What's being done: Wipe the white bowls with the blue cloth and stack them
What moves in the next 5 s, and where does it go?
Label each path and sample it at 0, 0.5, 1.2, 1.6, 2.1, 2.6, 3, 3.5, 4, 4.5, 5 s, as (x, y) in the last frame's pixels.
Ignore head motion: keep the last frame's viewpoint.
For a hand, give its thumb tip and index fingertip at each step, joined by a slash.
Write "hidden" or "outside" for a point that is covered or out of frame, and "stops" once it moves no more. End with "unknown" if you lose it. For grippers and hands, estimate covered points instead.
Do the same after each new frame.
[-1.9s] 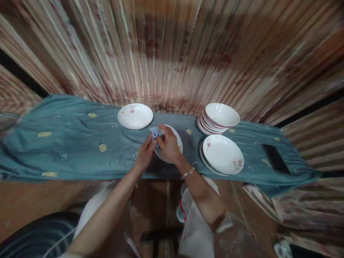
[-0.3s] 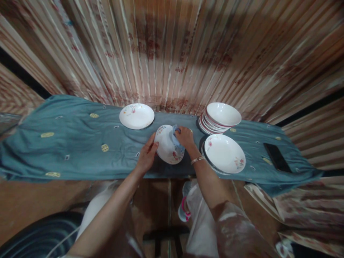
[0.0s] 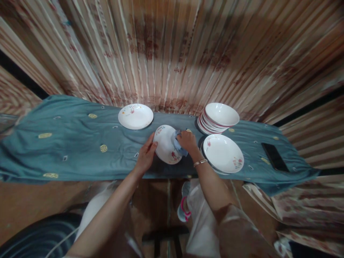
light blue cloth: (178, 144) (183, 150) (173, 140) (175, 150) (172, 157) (161, 151) (160, 148) (162, 137) (168, 147) (160, 151) (165, 148)
right hand: (179, 135)/(182, 136) (183, 143)/(185, 145) (177, 137)/(174, 134) (178, 145)/(175, 145) (171, 159)/(167, 157) (160, 152)/(157, 150) (160, 145)/(156, 142) (165, 137)/(161, 132) (169, 145)/(166, 141) (158, 155)/(157, 151) (162, 155)/(168, 156)

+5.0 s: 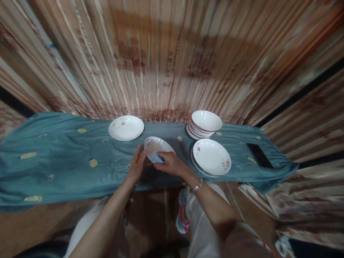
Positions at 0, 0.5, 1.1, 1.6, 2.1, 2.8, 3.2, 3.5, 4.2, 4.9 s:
white floral shallow bowl: (160, 150) (160, 153) (162, 146) (156, 144) (152, 142) (151, 143) (149, 143) (150, 143) (156, 143) (151, 147)
light blue cloth: (157, 158) (167, 152) (190, 133) (161, 133) (153, 136) (161, 137) (163, 141) (165, 139) (169, 136) (158, 136)
left hand: (145, 149)/(142, 144) (158, 157)/(158, 156) (154, 147)/(151, 154) (144, 144)/(145, 146) (142, 146)/(144, 145) (139, 143)/(142, 144) (133, 141)/(138, 142) (135, 142)/(142, 142) (143, 146)/(144, 145) (141, 146)/(142, 148)
right hand: (154, 165)/(159, 165) (164, 164)/(164, 160) (193, 125)/(190, 128) (151, 145)/(154, 129) (140, 146)/(137, 135) (165, 132)/(162, 126) (167, 136)/(161, 135) unknown

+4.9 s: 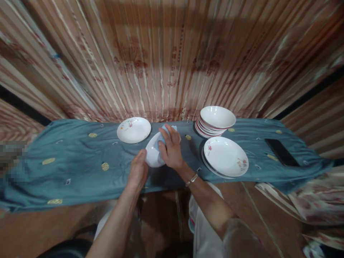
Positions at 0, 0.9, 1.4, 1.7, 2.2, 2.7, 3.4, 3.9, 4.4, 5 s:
light blue cloth: (166, 137) (164, 141) (170, 141) (171, 142) (176, 140) (178, 136) (168, 138) (166, 142) stops
left hand: (149, 149)/(150, 150) (147, 147)/(149, 147) (144, 147)/(144, 148) (142, 147)/(144, 147) (150, 149)/(152, 148) (155, 151)/(154, 149) (152, 148)/(152, 149) (148, 148)/(148, 150) stops
right hand: (160, 143)/(158, 131) (165, 140)/(164, 128) (174, 137)/(171, 131) (175, 139)/(171, 135) (180, 134)/(174, 131) (180, 131)/(175, 129) (168, 138)/(165, 128) (151, 153)/(147, 141) (155, 145)/(154, 133) (162, 139)/(162, 130)

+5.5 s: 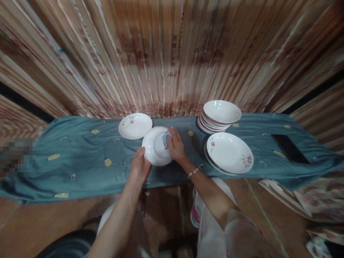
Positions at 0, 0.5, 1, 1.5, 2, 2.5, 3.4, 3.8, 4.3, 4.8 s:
light blue cloth: (167, 139) (168, 143) (168, 147) (173, 154) (166, 154) (158, 153) (151, 149) (156, 148) (156, 144) (160, 145)
left hand: (146, 146)/(145, 147) (146, 148)/(145, 143) (145, 148)/(144, 141) (145, 147)/(145, 140) (145, 146)/(146, 140) (145, 146)/(146, 140) (147, 149)/(146, 145) stops
right hand: (169, 136)/(168, 129) (170, 143)/(171, 135) (170, 147)/(171, 138) (166, 162)/(168, 146) (160, 166)/(154, 153) (154, 164)/(148, 152) (148, 151)/(147, 139) (149, 148)/(150, 136) (154, 145)/(155, 135) (158, 147)/(160, 137)

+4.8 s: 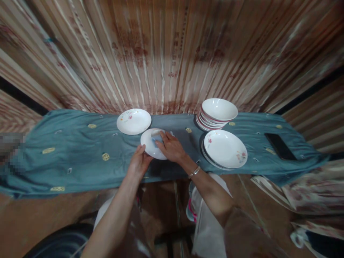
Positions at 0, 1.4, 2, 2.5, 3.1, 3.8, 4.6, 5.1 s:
light blue cloth: (159, 140) (151, 152) (157, 146) (157, 152) (151, 152) (153, 137) (169, 136) (172, 146)
right hand: (157, 142)/(158, 133) (151, 153)/(153, 139) (155, 144)/(158, 133) (158, 150)/(158, 138) (151, 153)/(148, 140) (153, 135)/(150, 128) (171, 133)/(168, 131) (175, 144)/(172, 139)

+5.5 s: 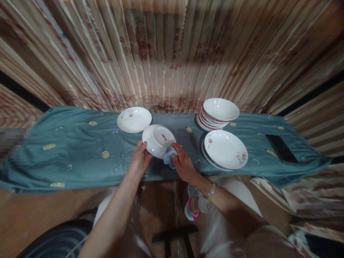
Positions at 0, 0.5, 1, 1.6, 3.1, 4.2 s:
light blue cloth: (170, 157) (166, 156) (158, 155) (153, 145) (164, 134) (155, 140)
left hand: (149, 141)/(146, 139) (149, 140)/(146, 140) (151, 139)/(147, 139) (151, 139)/(149, 139) (152, 140)/(150, 140) (156, 141)/(154, 139)
right hand: (172, 155)/(171, 144) (167, 165)/(162, 150) (160, 159)/(155, 147) (154, 145)/(151, 135) (167, 130)/(166, 130) (155, 145)/(151, 134)

